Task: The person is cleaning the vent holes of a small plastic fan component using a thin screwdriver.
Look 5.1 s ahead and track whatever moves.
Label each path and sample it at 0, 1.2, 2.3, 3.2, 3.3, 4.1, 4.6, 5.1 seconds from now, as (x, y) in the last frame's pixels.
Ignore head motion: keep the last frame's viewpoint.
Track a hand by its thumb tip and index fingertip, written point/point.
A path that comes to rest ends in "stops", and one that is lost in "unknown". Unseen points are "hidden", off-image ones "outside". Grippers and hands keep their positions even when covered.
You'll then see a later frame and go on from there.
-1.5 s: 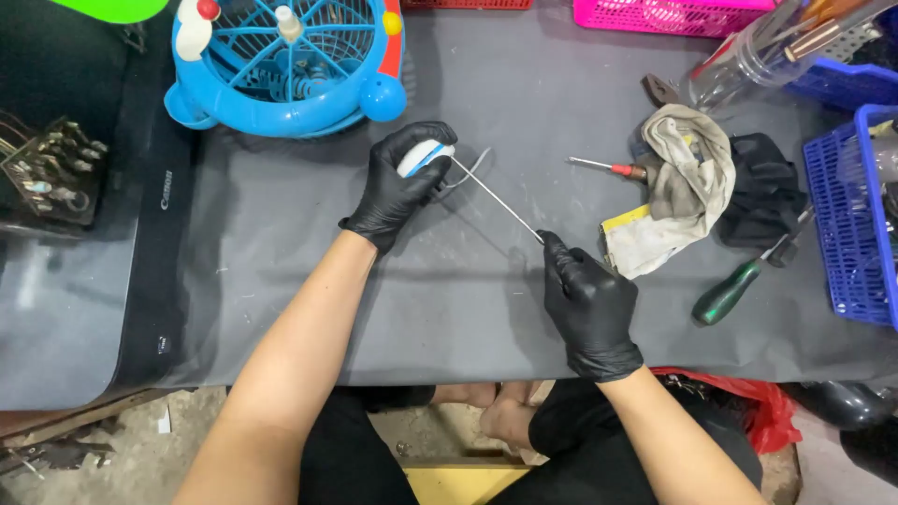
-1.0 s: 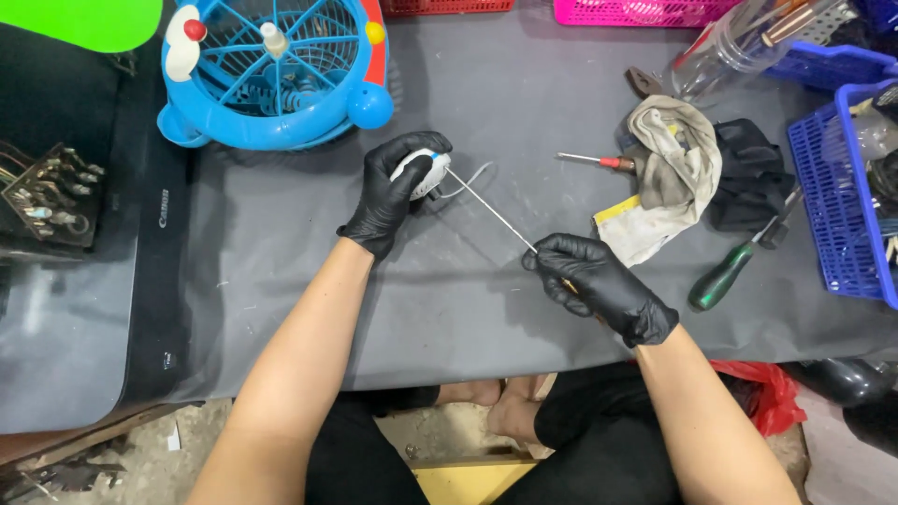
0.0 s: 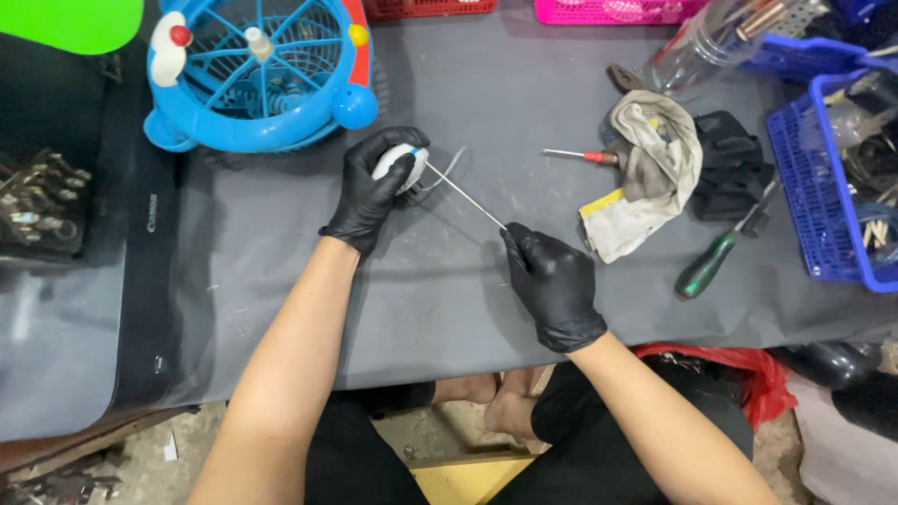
long screwdriver with orange handle: (498, 224) (501, 233) (494, 247) (512, 251) (511, 249) (501, 232) (524, 203) (529, 193)
left hand: (419, 153)/(420, 143) (418, 147)/(424, 136) (421, 149)/(427, 139) (425, 156)/(428, 145) (427, 157)/(429, 144) (442, 169)/(425, 143) (440, 174)/(447, 162) (431, 159)/(430, 153)
right hand: (509, 236)/(507, 231) (499, 232)/(496, 235) (483, 235)/(485, 244) (492, 224)/(485, 234) (489, 223)/(481, 235) (483, 220)/(483, 217) (498, 195)/(496, 194) (603, 172)/(568, 189)

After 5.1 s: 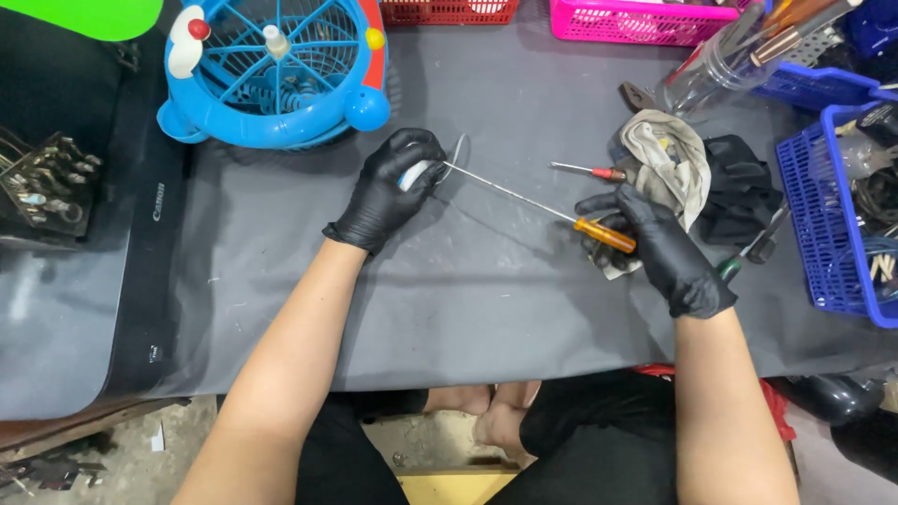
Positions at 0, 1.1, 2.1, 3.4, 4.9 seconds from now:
long screwdriver with orange handle: (539, 205) (533, 246) (526, 258) (533, 241) (531, 160)
left hand: (443, 167)/(442, 161) (431, 165)/(455, 139) (436, 172)/(446, 173) (423, 161)/(434, 154) (416, 155)/(449, 150)
right hand: (614, 188)/(578, 203) (549, 263)/(554, 268) (572, 283)/(551, 272) (576, 257)/(562, 248) (565, 210)/(573, 192)

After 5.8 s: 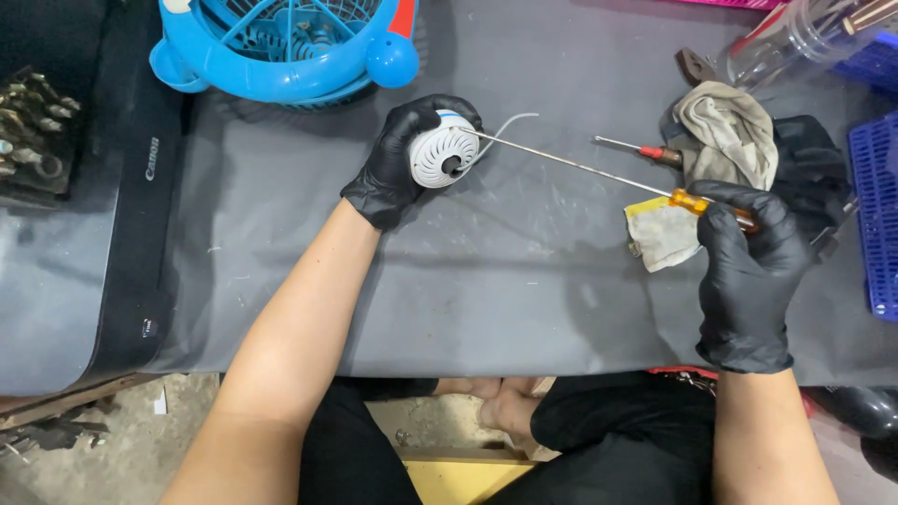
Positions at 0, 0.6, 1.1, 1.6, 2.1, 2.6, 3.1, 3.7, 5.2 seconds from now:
round white and blue vented fan motor housing: (445, 151) (439, 142) (432, 144) (426, 145) (427, 149) (429, 146) (431, 147) (429, 148) (423, 145)
long screwdriver with orange handle: (612, 177) (582, 207) (547, 232) (537, 230) (549, 225) (533, 241) (536, 239) (546, 236) (535, 229)
left hand: (436, 119)/(470, 118) (440, 124)/(462, 115) (436, 115)/(453, 108) (442, 121)/(451, 115) (436, 113)/(455, 108) (435, 118)/(450, 116) (451, 129)/(462, 125) (431, 123)/(452, 124) (426, 118)/(446, 120)
right hand: (715, 208)/(710, 194) (658, 242)/(665, 226) (587, 261)/(571, 273) (575, 276)/(568, 244) (593, 258)/(582, 246) (561, 287)/(555, 265) (562, 279)/(549, 256) (588, 290)/(588, 256) (588, 281)/(591, 238)

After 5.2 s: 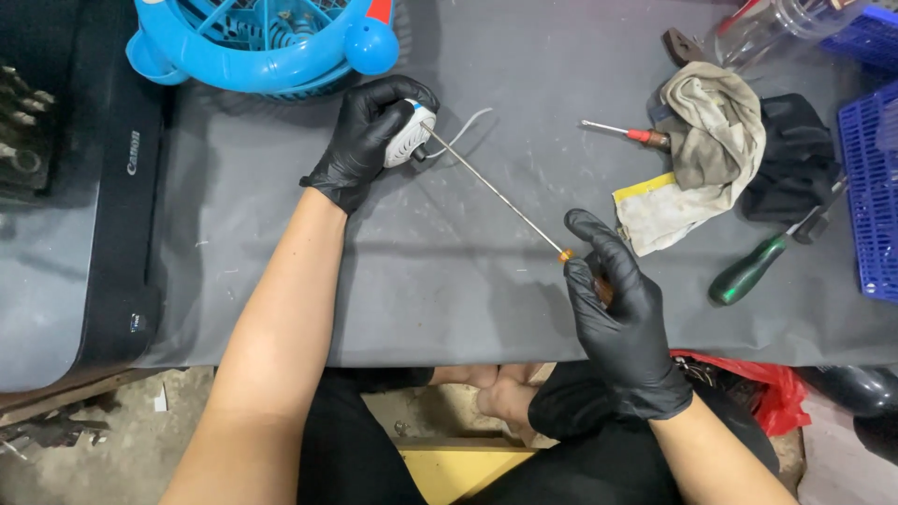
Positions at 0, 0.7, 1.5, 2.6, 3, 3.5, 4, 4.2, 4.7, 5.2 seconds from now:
left hand: (410, 106)/(431, 107) (399, 100)/(428, 101) (406, 105)/(438, 112) (413, 110)/(435, 110) (411, 108)/(435, 107) (419, 109)/(438, 109) (422, 114)/(441, 116) (429, 112)/(445, 115) stops
right hand: (574, 265)/(577, 223) (598, 255)/(589, 240) (596, 257)/(592, 241) (586, 260)/(574, 241) (584, 257)/(579, 247) (561, 274)/(550, 253) (566, 266)/(545, 245) (556, 274)/(543, 253) (559, 268)/(545, 237) (586, 263)/(566, 230)

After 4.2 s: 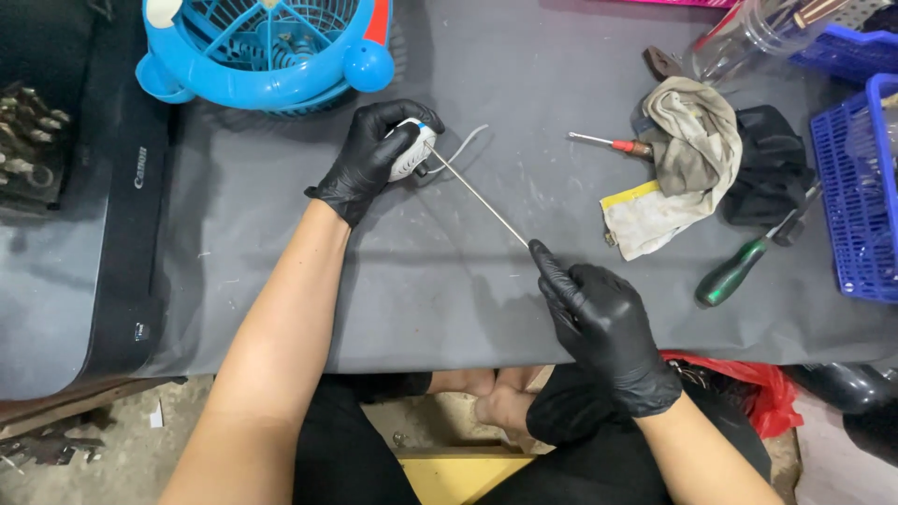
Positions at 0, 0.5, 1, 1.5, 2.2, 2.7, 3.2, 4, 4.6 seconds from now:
right hand: (548, 279)/(534, 259) (550, 273)/(536, 243) (575, 267)/(556, 236) (586, 268)/(569, 230) (570, 267)/(574, 223) (589, 257)/(579, 216) (575, 264)/(576, 229) (585, 264)/(571, 233) (575, 271)/(588, 242)

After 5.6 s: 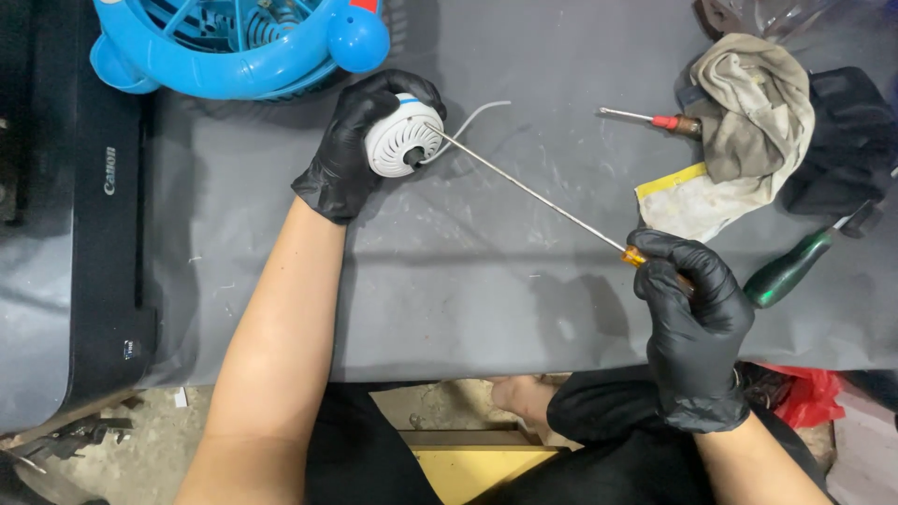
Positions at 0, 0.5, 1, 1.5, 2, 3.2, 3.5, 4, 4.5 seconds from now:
round white and blue vented fan motor housing: (404, 136) (412, 141) (413, 144) (418, 148) stops
long screwdriver with orange handle: (567, 215) (558, 218) (559, 223) (553, 243) (548, 252) (533, 258) (531, 263) (544, 258) (552, 230)
left hand: (395, 104)/(428, 104) (405, 109)/(434, 109) (409, 111)/(436, 114) (419, 119)/(441, 119) (424, 124)/(445, 121) (448, 133)/(454, 140) (445, 127)/(450, 135) (438, 128)/(451, 119) (439, 130)/(443, 120)
right hand: (653, 264)/(649, 246) (642, 265)/(635, 253) (643, 268)/(639, 254) (628, 296)/(613, 271) (608, 306)/(598, 286) (589, 309)/(559, 293) (561, 325)/(554, 293) (610, 312)/(599, 276) (636, 260)/(631, 226)

